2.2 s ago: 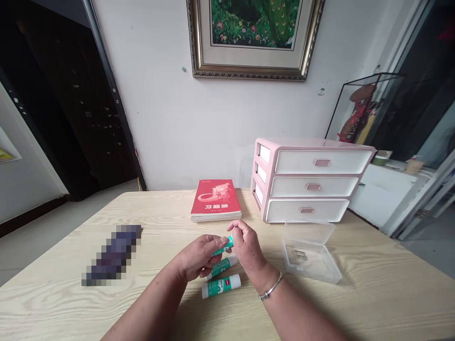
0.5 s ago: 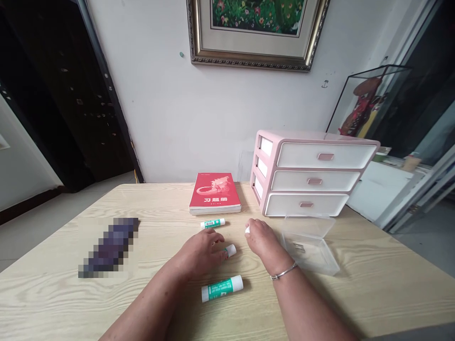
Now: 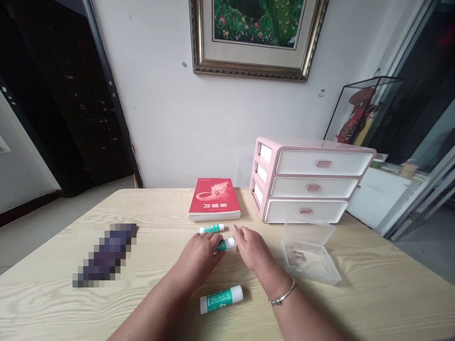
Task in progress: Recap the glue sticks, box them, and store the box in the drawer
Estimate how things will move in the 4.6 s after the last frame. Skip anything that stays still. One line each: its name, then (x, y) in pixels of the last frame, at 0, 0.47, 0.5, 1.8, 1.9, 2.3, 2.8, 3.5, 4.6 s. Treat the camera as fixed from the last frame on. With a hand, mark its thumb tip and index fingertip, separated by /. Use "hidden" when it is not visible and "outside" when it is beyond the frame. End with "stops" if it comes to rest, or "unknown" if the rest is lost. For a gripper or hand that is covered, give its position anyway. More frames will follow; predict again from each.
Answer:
medium green glue stick: (222, 245) (226, 247) (227, 248) (218, 245) (218, 244) (217, 241) (212, 233) (212, 226) (212, 226)
large green glue stick: (221, 299) (221, 299) (221, 299) (221, 299) (221, 299) (221, 299) (221, 299) (224, 291) (225, 255)
medium white glue cap: (230, 242) hidden hidden (256, 230) (258, 235) (257, 245) (256, 245) (260, 246) (260, 246)
large white glue cap: (237, 294) (237, 294) (237, 294) (237, 294) (237, 294) (237, 294) (237, 294) (236, 285) (272, 238)
left hand: (222, 251)/(222, 248) (234, 249)/(228, 256) (234, 249)/(227, 258) (224, 245)/(221, 252) (223, 248)/(221, 249) (217, 246)/(218, 241) (206, 237)/(208, 227) (228, 301)/(225, 282) (231, 249)/(231, 261)
right hand: (235, 224)/(236, 241) (236, 232)/(229, 234) (236, 232)/(229, 235) (261, 225)/(258, 220) (258, 232)/(257, 227) (259, 247)/(254, 239) (255, 237)/(256, 231) (237, 298)/(238, 285) (267, 229)/(260, 225)

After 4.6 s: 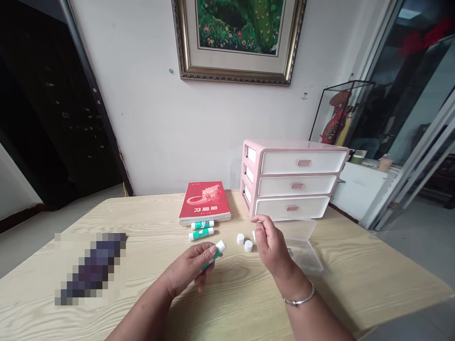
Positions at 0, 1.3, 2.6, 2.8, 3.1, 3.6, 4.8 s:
large green glue stick: (212, 256) (205, 237) (200, 237) stops
large white glue cap: (255, 236) (245, 250) hidden hidden hidden hidden hidden
left hand: (219, 250)/(220, 262) (199, 241)/(203, 234) (127, 187)/(147, 238) (134, 189)/(151, 235) (142, 188)/(156, 231) (129, 201)/(139, 262) (159, 208)/(159, 266)
right hand: (253, 228)/(247, 225) (252, 253)/(244, 249) (247, 174)/(236, 215) (235, 180)/(225, 217) (229, 183)/(220, 218) (233, 196)/(229, 245) (229, 204)/(235, 254)

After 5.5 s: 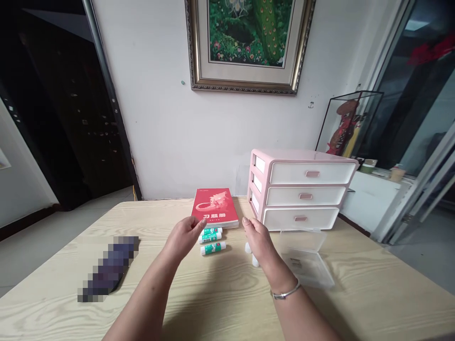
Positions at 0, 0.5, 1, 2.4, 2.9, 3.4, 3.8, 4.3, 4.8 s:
large green glue stick: (213, 248) (217, 247) (218, 245) (217, 249) (217, 251) (218, 251) (221, 251) (205, 255) (211, 255)
large white glue cap: (255, 260) (249, 252) (245, 246) (226, 242) (225, 246) (226, 247) (227, 247) (209, 243) (214, 244)
left hand: (207, 220)/(200, 233) (216, 253)/(217, 246) (219, 251)/(218, 247) (222, 250)/(223, 252) (224, 252)/(224, 253) (223, 253)/(224, 251) (222, 256)/(225, 246) (211, 234)/(210, 258) (211, 235)/(217, 249)

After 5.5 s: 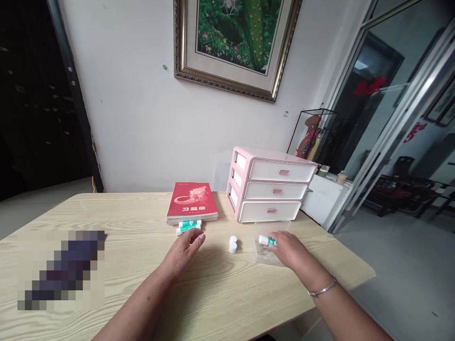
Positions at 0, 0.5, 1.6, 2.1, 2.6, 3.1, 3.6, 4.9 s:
medium green glue stick: (187, 229) (189, 229) (192, 230) (199, 235) (196, 240) (199, 242) (199, 240) (183, 243)
medium white glue cap: (233, 247) (233, 247) (209, 221) (211, 227) (207, 233) (206, 238) (207, 236) (185, 235)
left hand: (204, 235)/(204, 236) (184, 237)/(188, 226) (195, 234)/(195, 231) (203, 237)/(202, 245) (201, 241)/(200, 249) (205, 243)/(201, 253) (203, 243)/(203, 243) (185, 227)/(185, 246)
right hand: (271, 245)/(268, 242) (266, 239)/(264, 237) (210, 224)/(208, 215) (214, 227)/(210, 220) (209, 236)/(204, 224) (207, 233)/(205, 235) (207, 232)/(205, 234) (211, 229)/(205, 239)

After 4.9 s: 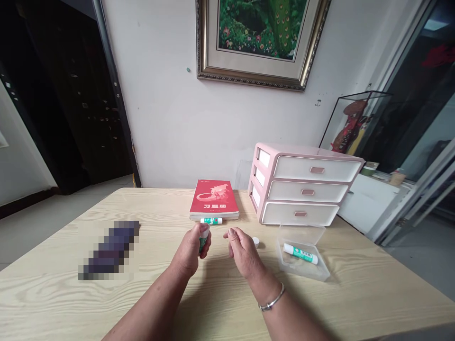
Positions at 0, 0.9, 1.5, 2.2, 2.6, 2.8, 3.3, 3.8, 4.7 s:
small green glue stick: (211, 221) (211, 221) (211, 221) (214, 225) (216, 232) (216, 231) (221, 233) (217, 243) (218, 243)
medium green glue stick: (203, 241) (286, 243) (296, 264) (306, 269) stops
small white glue cap: (256, 242) (256, 242) (256, 242) (247, 243) (232, 224) (236, 227) (235, 226) (228, 233) (226, 238)
medium white glue cap: (205, 233) (276, 234) (288, 260) (292, 265) stops
left hand: (206, 225)/(205, 244) (224, 235)/(227, 239) (210, 231)/(213, 232) (213, 235)/(213, 222) (214, 236)/(215, 231) (210, 236)/(215, 231) (226, 235)/(225, 237) (223, 242)/(219, 250) (223, 243)/(217, 253)
right hand: (232, 229)/(225, 239) (281, 245)/(275, 235) (287, 245)/(282, 240) (253, 245)/(245, 241) (234, 225)/(231, 217) (236, 227)/(234, 220) (235, 227)/(232, 218) (230, 235)/(226, 224) (227, 238)/(224, 233)

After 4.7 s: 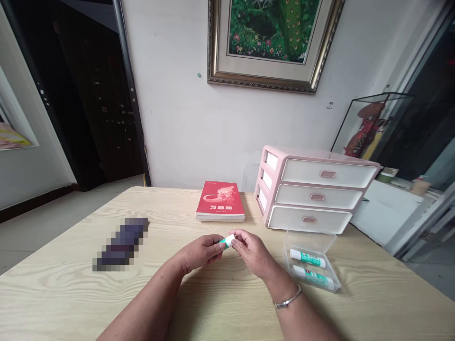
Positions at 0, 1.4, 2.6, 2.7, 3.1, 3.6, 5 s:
small green glue stick: (223, 244) (207, 241) (270, 245) (290, 247) (310, 262) (311, 269) (262, 289)
medium green glue stick: (314, 278) (314, 278) (314, 278) (314, 278) (314, 278) (314, 278) (266, 306)
large green glue stick: (308, 259) (308, 259) (308, 259) (308, 259) (308, 259) (308, 259) (261, 275)
small white glue cap: (230, 240) (210, 233) (258, 237) (277, 239) (297, 257) (298, 265) (246, 286)
medium white glue cap: (299, 272) (299, 272) (299, 272) (299, 272) (299, 272) (299, 272) (244, 297)
large white glue cap: (295, 254) (295, 254) (295, 254) (295, 254) (295, 254) (295, 254) (247, 272)
clear plastic hinged box: (311, 265) (311, 265) (311, 265) (311, 265) (311, 265) (320, 272) (272, 299)
left hand: (228, 244)/(222, 255) (210, 225)/(209, 242) (226, 237)/(229, 237) (227, 238)/(229, 241) (225, 237)/(223, 250) (221, 236)/(218, 246) (246, 309)/(251, 289)
right hand: (232, 240)/(228, 235) (239, 230)/(231, 238) (263, 245)/(259, 231) (283, 247)/(277, 234) (310, 266)/(301, 256) (327, 242)/(323, 222) (284, 320)/(271, 284)

